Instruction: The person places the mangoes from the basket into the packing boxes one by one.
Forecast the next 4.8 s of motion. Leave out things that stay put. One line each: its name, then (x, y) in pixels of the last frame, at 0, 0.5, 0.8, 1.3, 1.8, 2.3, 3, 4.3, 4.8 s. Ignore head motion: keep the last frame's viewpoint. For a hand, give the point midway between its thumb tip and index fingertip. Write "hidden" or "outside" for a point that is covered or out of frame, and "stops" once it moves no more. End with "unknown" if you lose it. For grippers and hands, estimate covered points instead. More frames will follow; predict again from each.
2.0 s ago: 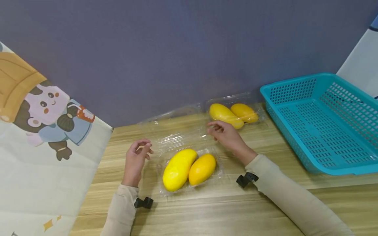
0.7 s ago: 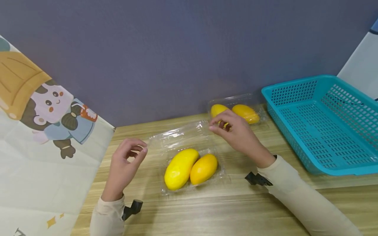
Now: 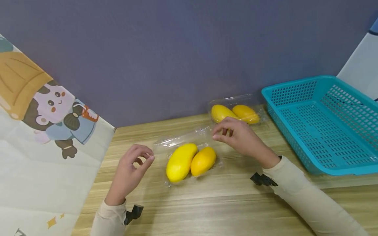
clear plastic clamshell box with two mangoes: (188, 157) (187, 152) (187, 151) stops
left hand: (154, 158) (158, 166) (160, 171) (164, 172) (161, 167) (164, 172) (166, 174) stops
right hand: (215, 138) (218, 148) (217, 153) (215, 154) (217, 147) (217, 153) (216, 156) stops

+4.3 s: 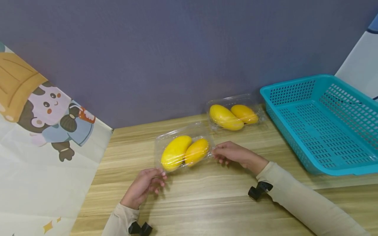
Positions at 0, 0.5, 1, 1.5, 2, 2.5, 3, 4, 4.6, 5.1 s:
clear plastic clamshell box with two mangoes: (184, 149) (184, 149) (184, 148) (184, 148) (184, 148) (184, 148) (184, 147) (183, 146) (183, 142) (184, 135)
left hand: (165, 175) (166, 175) (165, 174) (164, 175) (158, 170) (170, 167) (184, 162) (181, 162) (179, 155) (179, 146)
right hand: (215, 157) (216, 157) (216, 157) (216, 156) (217, 149) (203, 154) (199, 155) (199, 153) (196, 148) (194, 141)

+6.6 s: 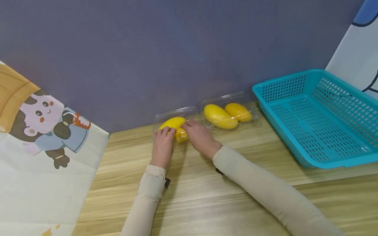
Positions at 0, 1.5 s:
right hand: (188, 129) (205, 148)

